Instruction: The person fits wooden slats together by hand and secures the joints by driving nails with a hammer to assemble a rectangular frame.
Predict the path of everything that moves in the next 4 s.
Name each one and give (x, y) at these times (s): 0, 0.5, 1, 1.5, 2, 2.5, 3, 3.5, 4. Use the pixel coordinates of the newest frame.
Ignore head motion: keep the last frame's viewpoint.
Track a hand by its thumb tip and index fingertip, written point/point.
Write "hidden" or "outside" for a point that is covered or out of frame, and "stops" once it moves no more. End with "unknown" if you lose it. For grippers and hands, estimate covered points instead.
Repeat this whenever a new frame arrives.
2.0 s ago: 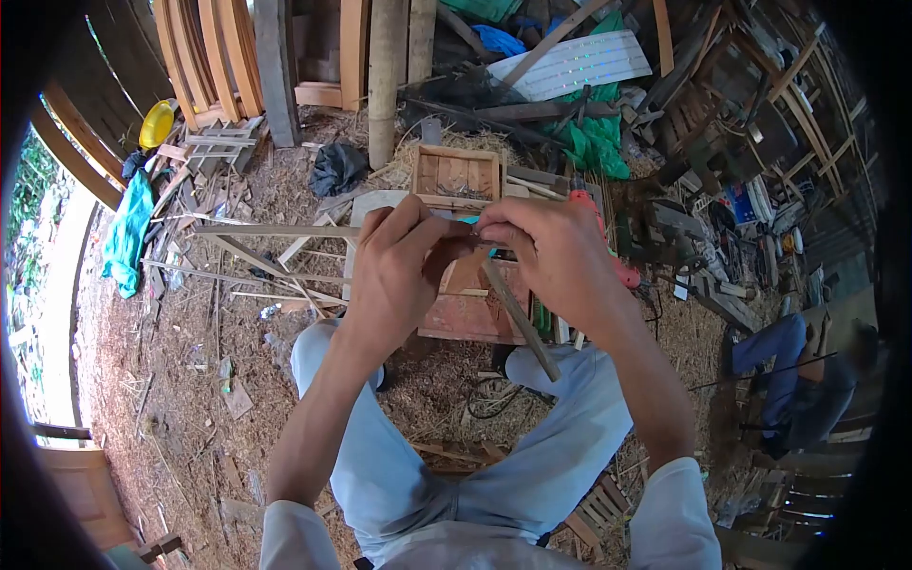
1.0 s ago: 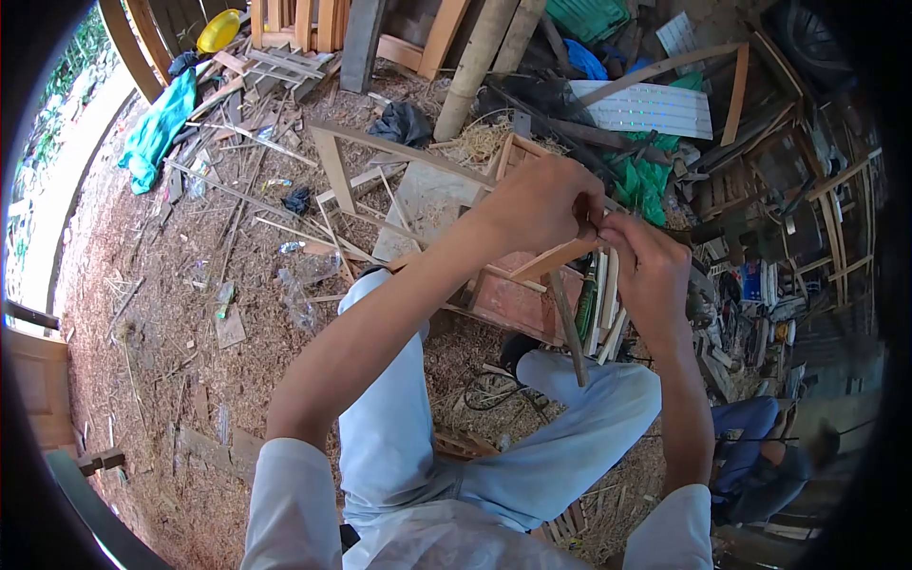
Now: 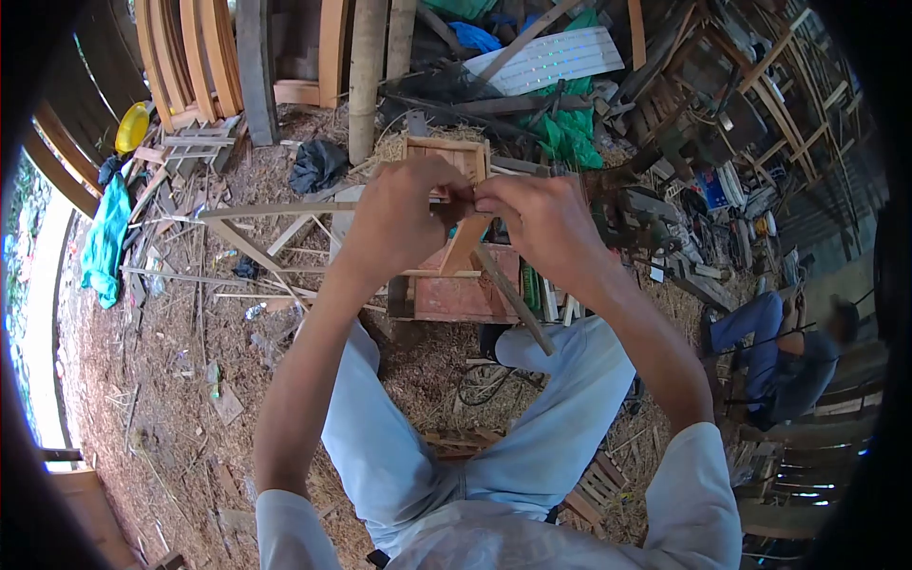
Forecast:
rectangular wooden slat frame: (342, 207) (331, 210) (332, 211) (342, 212) (341, 214) (339, 225) (341, 229) stops
hammer with wooden handle: (507, 289) (507, 289) (507, 289) (507, 289) (507, 289) (500, 280) (584, 228) (567, 241) (566, 247)
left hand: (454, 205)/(463, 189) (435, 215)/(437, 207) (435, 214)/(441, 209) (462, 221)/(464, 207) (472, 216)/(461, 207) (465, 214)/(457, 211) (466, 216)/(460, 217) (458, 213)/(453, 208) (460, 215)/(456, 208)
right hand: (499, 204)/(488, 191) (502, 212)/(486, 197) (506, 210)/(492, 196) (502, 217)/(491, 199) (486, 214)/(480, 195) (497, 287)/(507, 262) (577, 227)/(568, 232) (585, 281)/(573, 222) (581, 285)/(572, 230)

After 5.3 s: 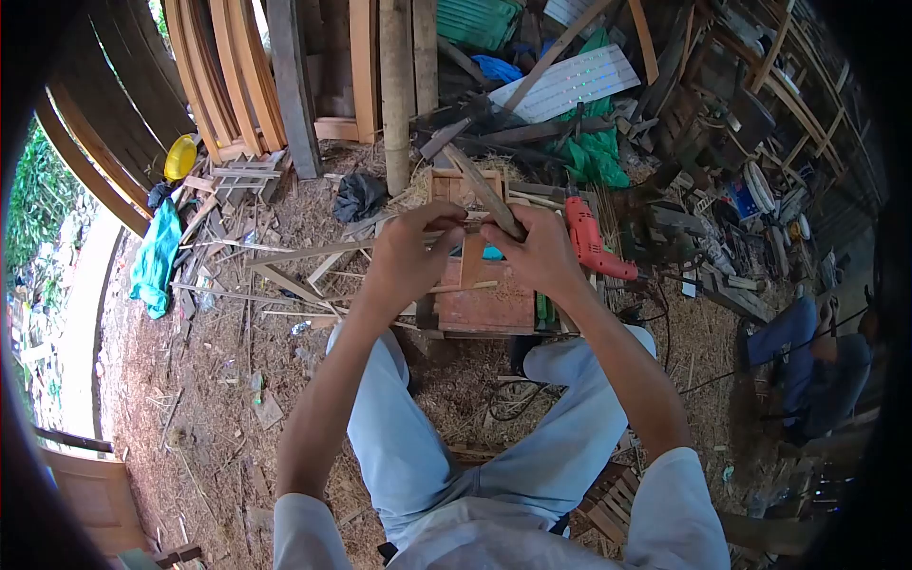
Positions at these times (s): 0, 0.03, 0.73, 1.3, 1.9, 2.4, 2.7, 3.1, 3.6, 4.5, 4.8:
hammer with wooden handle: (497, 207) (497, 207) (498, 208) (551, 223) (539, 236) (540, 234) (535, 240) (549, 226) (543, 246) (540, 223) (534, 234)
left hand: (452, 229)/(458, 211) (456, 229)/(460, 213) (461, 236)/(458, 228) (462, 236)/(461, 222) (457, 237)/(457, 220) (461, 238)/(457, 222) (463, 236)/(457, 220) (458, 239)/(456, 228) (466, 237)/(460, 225) (463, 242)/(459, 225) (462, 245)/(460, 227)
right hand: (486, 228)/(502, 233) (486, 228)/(502, 233) (488, 227)/(504, 231) (573, 259)/(564, 219) (563, 270)/(547, 227) (561, 266)/(545, 218) (561, 260)/(549, 210) (565, 263)/(550, 216) (563, 259)/(551, 214) (566, 260)/(546, 204) (561, 273)/(539, 218)

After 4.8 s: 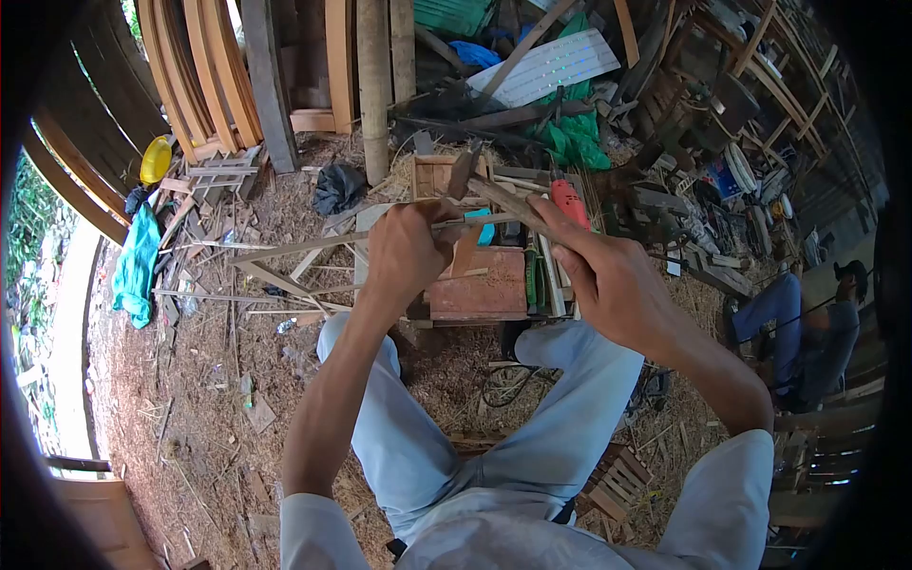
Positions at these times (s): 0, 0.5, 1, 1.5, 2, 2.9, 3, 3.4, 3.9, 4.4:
rectangular wooden slat frame: (356, 237) (357, 237) (357, 236) (353, 237) (345, 236) (361, 236) (359, 238) (354, 240) (350, 195) (361, 151)
hammer with wooden handle: (534, 218) (539, 224) (533, 243) (556, 204) (474, 199) (481, 206) (479, 206) (473, 209) (479, 179) (482, 136)
left hand: (455, 231)/(452, 213) (451, 227)/(450, 212) (452, 229)/(445, 216) (446, 226)/(442, 211) (439, 220)/(438, 205) (455, 229)/(450, 218) (454, 229)/(451, 219) (440, 233)/(445, 224) (432, 191)/(432, 179) (417, 152)/(435, 141)
right hand: (562, 256)/(537, 202) (564, 261)/(540, 205) (567, 269)/(541, 226) (549, 234)/(547, 205) (467, 217)/(478, 208) (482, 231)/(482, 204) (481, 234)/(480, 208) (472, 233)/(479, 210) (470, 200)/(479, 187) (470, 159)/(475, 157)

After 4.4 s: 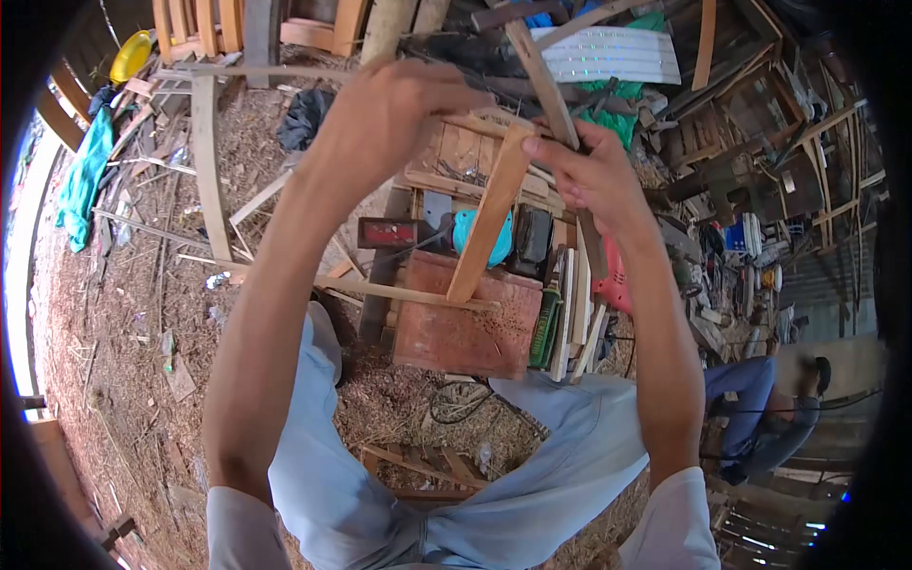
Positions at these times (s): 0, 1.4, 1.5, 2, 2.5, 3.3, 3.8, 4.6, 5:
rectangular wooden slat frame: (339, 76) (364, 179) (365, 178) (347, 90) (280, 226) (263, 271) (271, 303) (271, 268) (285, 266)
hammer with wooden handle: (557, 111) (565, 130) (566, 129) (560, 120) (560, 235) (529, 290) (528, 304) (609, 267) (607, 257)
left hand: (440, 101)/(478, 92) (446, 96)/(472, 91) (454, 101)/(479, 95) (494, 126)/(475, 105) (504, 269)/(482, 232) (471, 292)/(484, 266) (477, 319)/(492, 290) (487, 271)/(497, 236) (522, 276)/(513, 247)
right hand: (527, 143)/(530, 140) (527, 141)/(536, 143) (529, 142)/(536, 142) (525, 157)/(534, 157) (537, 276)/(548, 246) (548, 326)/(564, 292) (559, 340)/(577, 289) (540, 286)/(569, 238) (542, 278)/(577, 233)

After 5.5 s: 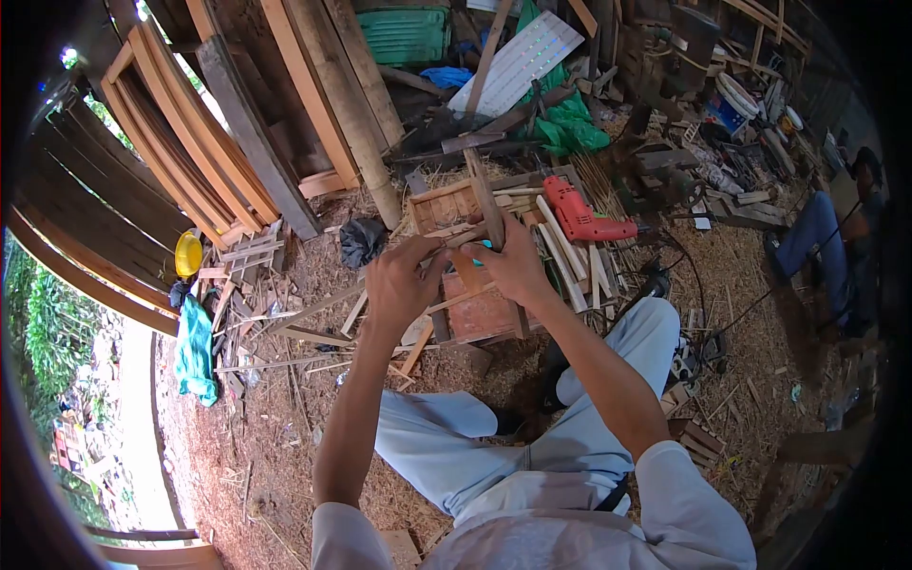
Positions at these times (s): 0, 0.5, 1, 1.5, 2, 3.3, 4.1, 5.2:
hammer with wooden handle: (493, 219) (507, 206) (498, 220) (499, 220) (501, 209) (501, 202) (494, 188) (490, 215)
right hand: (464, 244)/(474, 218) (514, 211)/(513, 190) (511, 236)/(507, 213) (515, 238)/(510, 213) (520, 218)/(513, 198) (500, 197)/(503, 181) (502, 196)/(499, 172) (511, 238)/(490, 211)

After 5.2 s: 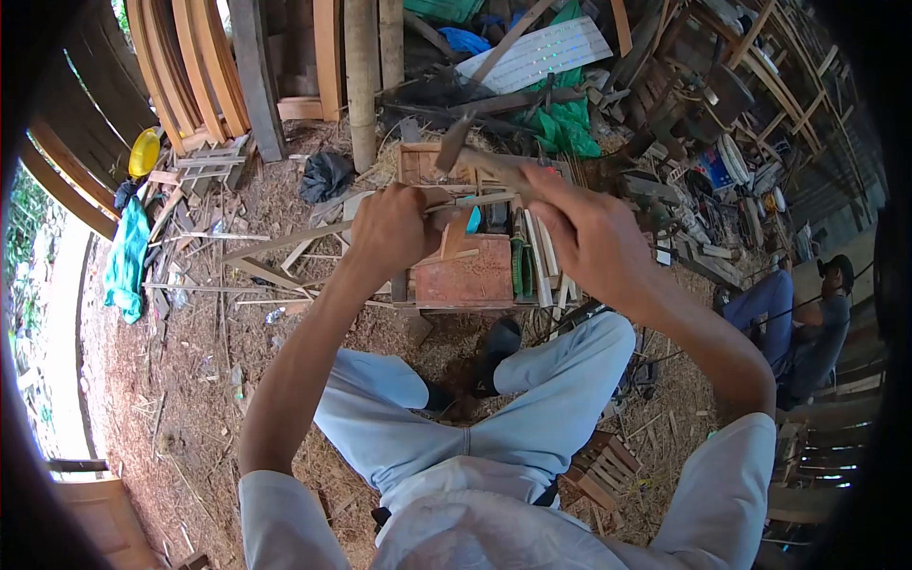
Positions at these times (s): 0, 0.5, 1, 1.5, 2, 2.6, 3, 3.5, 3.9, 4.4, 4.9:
hammer with wooden handle: (524, 184) (524, 203) (523, 208) (528, 207) (528, 208) (526, 217) (529, 215) (526, 206) (527, 205) (525, 220) (544, 212)
right hand: (539, 214)/(524, 180) (540, 223)/(527, 187) (539, 216)/(526, 179) (542, 224)/(523, 186) (541, 225)/(525, 188) (539, 227)/(523, 192) (538, 229)/(525, 189) (536, 229)/(521, 184) (534, 228)/(518, 186) (537, 233)/(524, 191) (550, 225)/(540, 180)

